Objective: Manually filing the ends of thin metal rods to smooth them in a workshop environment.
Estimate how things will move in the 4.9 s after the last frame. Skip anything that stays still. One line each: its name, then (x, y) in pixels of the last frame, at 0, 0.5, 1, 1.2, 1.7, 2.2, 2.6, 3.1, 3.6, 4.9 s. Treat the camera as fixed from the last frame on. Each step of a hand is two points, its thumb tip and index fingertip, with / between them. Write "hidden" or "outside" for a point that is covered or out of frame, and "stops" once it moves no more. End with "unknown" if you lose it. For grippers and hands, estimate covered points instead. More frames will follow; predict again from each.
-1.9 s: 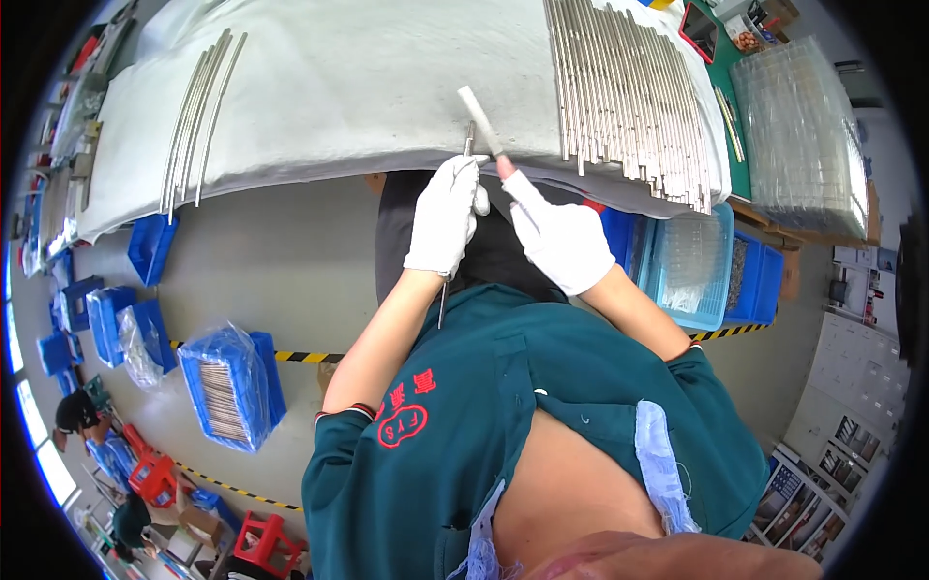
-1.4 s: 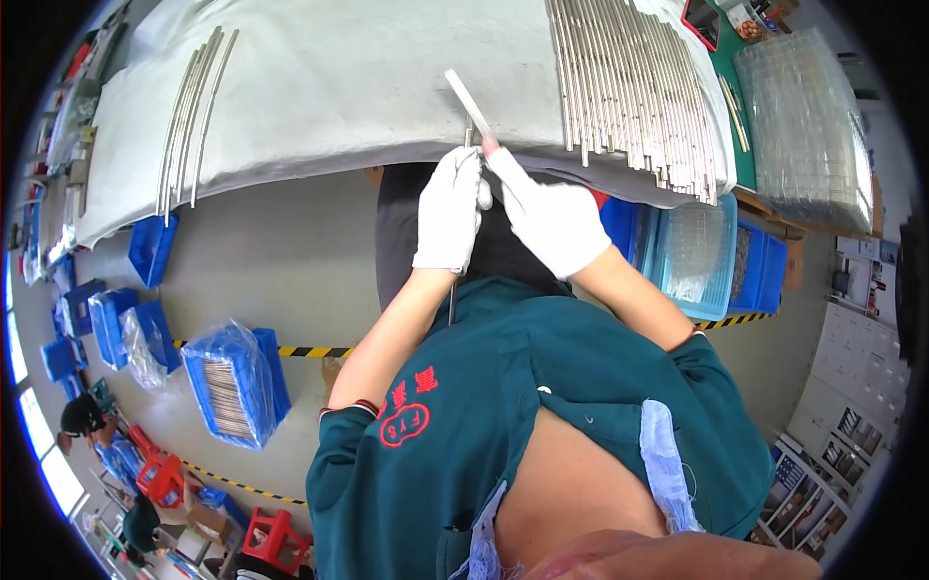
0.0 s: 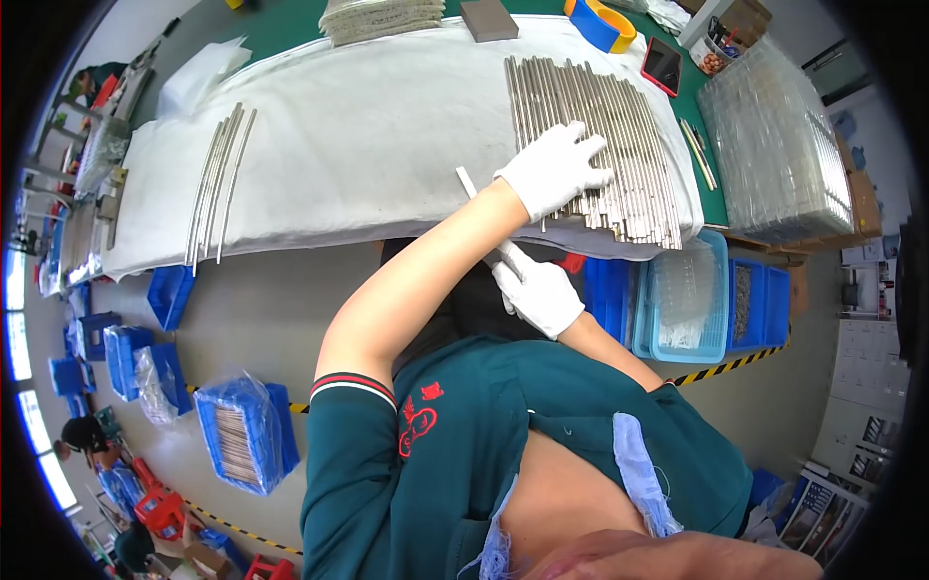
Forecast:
flat hand file with pink handle: (476, 200) (494, 215) (477, 196) (475, 201) (487, 198) (468, 221) (452, 207) (469, 221) (465, 188) (442, 193)
thin metal rod: (234, 183) (234, 183) (238, 183) (254, 182) (379, 264) (370, 265) (375, 258) (375, 260) (376, 256) (388, 268)
left hand: (587, 175)/(611, 173) (538, 140)/(554, 113) (277, 139)/(264, 139) (271, 137)/(267, 146) (423, 231)/(430, 230) (415, 219)/(426, 239) (416, 226)/(422, 229) (414, 230)/(422, 233) (414, 233)/(423, 227) (421, 226)/(434, 229)
right hand: (497, 273)/(492, 243) (500, 268)/(491, 233) (494, 258)/(487, 207) (494, 262)/(488, 215) (512, 267)/(494, 232) (503, 275)/(484, 237) (495, 261)/(463, 228) (519, 271)/(497, 243) (500, 253)/(489, 232) (498, 255)/(466, 222)

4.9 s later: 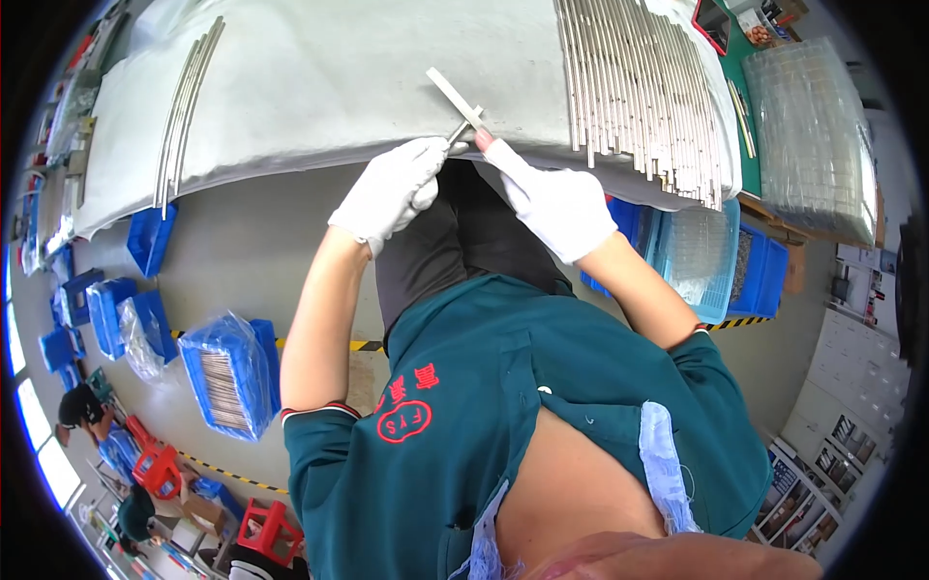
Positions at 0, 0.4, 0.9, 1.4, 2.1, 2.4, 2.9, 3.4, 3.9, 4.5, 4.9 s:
flat hand file with pink handle: (466, 110) (471, 105) (495, 138) (507, 116) (479, 103) (483, 119) (489, 111) (500, 145) (481, 110) (499, 111) (509, 111)
thin metal rod: (404, 196) (399, 189) (396, 192) (453, 212) (458, 217) (457, 221) (444, 209) (408, 196) (406, 190) (564, 108) (627, 71)
left hand: (442, 146)/(454, 151) (439, 144)/(453, 150) (439, 143)/(455, 150) (464, 159)/(481, 153) (465, 160)/(478, 153) (465, 159)/(478, 151) (460, 159)/(474, 149) (450, 150)/(468, 155) (446, 150)/(458, 153) (602, 134)/(629, 117) (623, 112)/(633, 110)
right hand: (525, 187)/(493, 146) (520, 185)/(489, 146) (532, 197)/(503, 161) (526, 201)/(525, 188) (508, 191)/(496, 129) (520, 199)/(505, 157) (527, 196)/(523, 180) (544, 204)/(516, 162) (532, 183)/(506, 140) (537, 210)/(534, 193) (529, 199)/(527, 157)

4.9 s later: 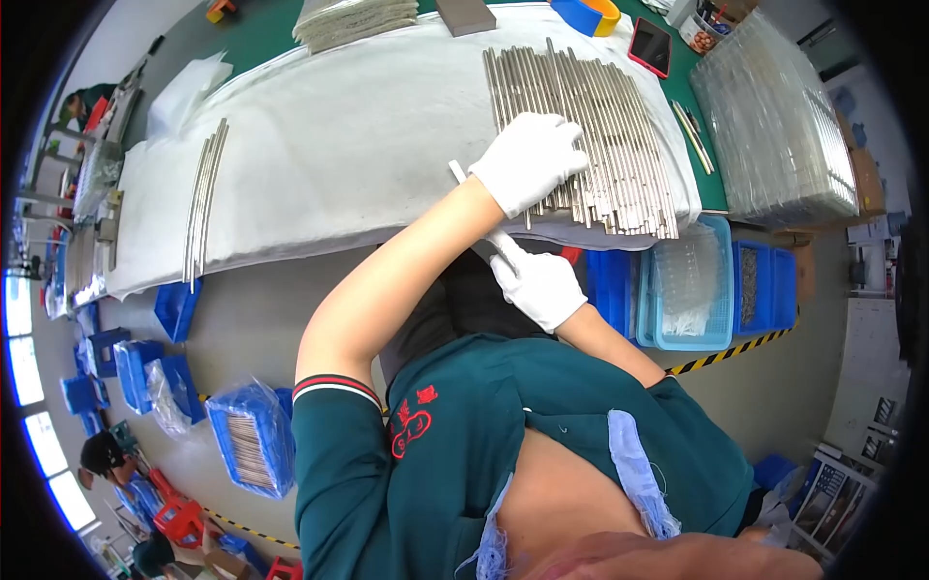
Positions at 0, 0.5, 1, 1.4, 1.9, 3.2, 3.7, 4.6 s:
flat hand file with pink handle: (467, 188) (459, 168) (465, 200) (458, 198) (471, 198) (466, 222) (458, 221) (472, 201)
thin metal rod: hidden hidden (209, 200) (218, 196) (345, 201) (364, 278) (365, 278) (367, 270)
left hand: (565, 167)/(575, 163) (535, 185)/(554, 169) (245, 170)/(224, 168) (229, 167)/(220, 160) (345, 192)/(346, 177) (404, 243)/(415, 240) stops
right hand: (496, 265)/(489, 227) (497, 262)/(490, 232) (488, 263)/(476, 214) (481, 262)/(471, 212) (497, 269)/(496, 257) (511, 268)/(479, 235) (499, 260)/(465, 234) (507, 265)/(490, 235)

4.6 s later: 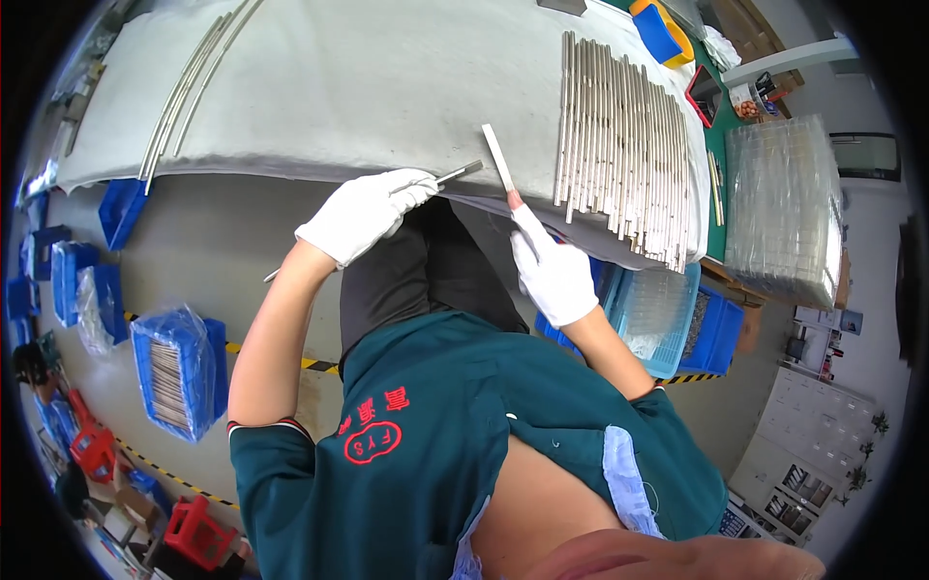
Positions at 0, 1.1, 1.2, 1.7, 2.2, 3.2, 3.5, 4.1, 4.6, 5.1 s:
flat hand file with pink handle: (504, 171) (484, 187) (475, 174) (488, 190) (482, 193) (495, 163) (466, 154) (495, 163) (473, 171) (477, 144)
thin metal rod: (369, 212) (365, 208) (362, 207) (371, 216) (379, 215) (380, 214) (380, 215) (415, 246) (420, 256) (426, 251)
left hand: (422, 195)/(425, 193) (419, 188)/(423, 191) (421, 187)/(424, 184) (431, 184)/(434, 200) (431, 185)/(441, 191) (434, 189)/(440, 187) (431, 190)/(436, 190) (447, 194)/(460, 189) stops
right hand: (518, 248)/(512, 213) (517, 248)/(495, 209) (515, 238)/(489, 198) (521, 258)/(503, 214) (516, 251)/(489, 210) (507, 235)/(501, 191) (502, 235)/(477, 188) (507, 241)/(503, 191) (492, 242)/(477, 190) (501, 236)/(490, 194)

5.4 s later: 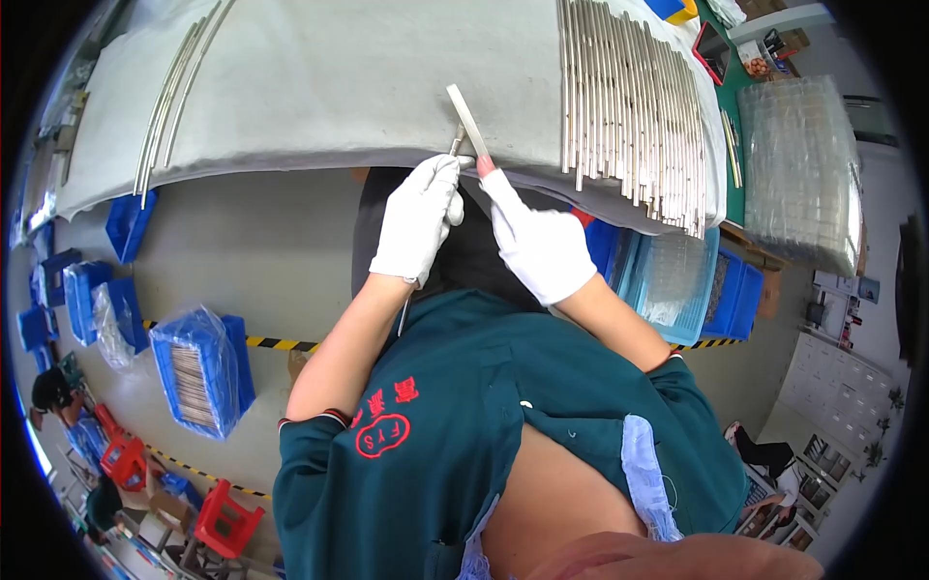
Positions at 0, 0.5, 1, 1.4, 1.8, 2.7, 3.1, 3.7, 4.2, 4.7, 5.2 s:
flat hand file with pink handle: (472, 133) (489, 92) (485, 123) (507, 150) (503, 120) (511, 147) (501, 169) (491, 152) (504, 169) (483, 142) (488, 150)
thin metal rod: (428, 228) (543, 152) (635, 110) hidden hidden hidden hidden hidden hidden hidden hidden
thin metal rod: (190, 78) (190, 78) (190, 78) (190, 78) (211, 79) (398, 207) (384, 198) (390, 197) (397, 198) (403, 195) (402, 190)
left hand: (450, 167)/(468, 167) (573, 182)/(616, 165) (630, 151)/(645, 141) (548, 59)/(558, 32) (242, 48)/(231, 53) (430, 187)/(430, 171) (425, 181)/(421, 164) (428, 184)/(436, 164) (431, 186)/(443, 165) (431, 178)/(437, 159) (430, 177)/(432, 164)
right hand: (501, 214)/(486, 168) (499, 224)/(502, 213) (502, 210)/(494, 177) (509, 210)/(499, 192) (513, 214)/(511, 199) (531, 230)/(526, 213) (530, 241)/(517, 195) (533, 225)/(507, 178) (539, 232)/(518, 187) (520, 221)/(501, 171) (519, 224)/(500, 173)

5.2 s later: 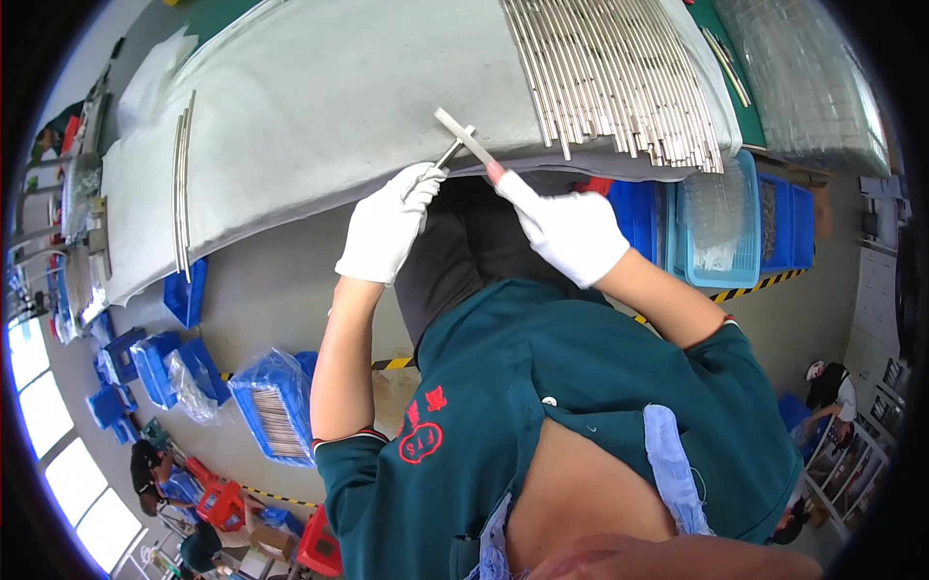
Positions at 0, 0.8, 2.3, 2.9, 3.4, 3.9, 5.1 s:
flat hand file with pink handle: (475, 146) (486, 150) (469, 136) (466, 106) (474, 119) (449, 104) (449, 124)
thin metal rod: (399, 212) (405, 214) (455, 238) (458, 225) (502, 189) (625, 77) hidden
left hand: (431, 188)/(432, 174) (437, 185)/(439, 175) (463, 188)/(466, 173) (466, 188)/(468, 171) (466, 171)/(474, 132) (595, 94)/(625, 91) (200, 135)/(192, 136)
right hand: (529, 207)/(492, 165) (535, 210)/(502, 169) (519, 208)/(488, 152) (508, 194)/(490, 133) (498, 193)/(486, 139) (491, 192)/(490, 185) (488, 184)/(461, 151)

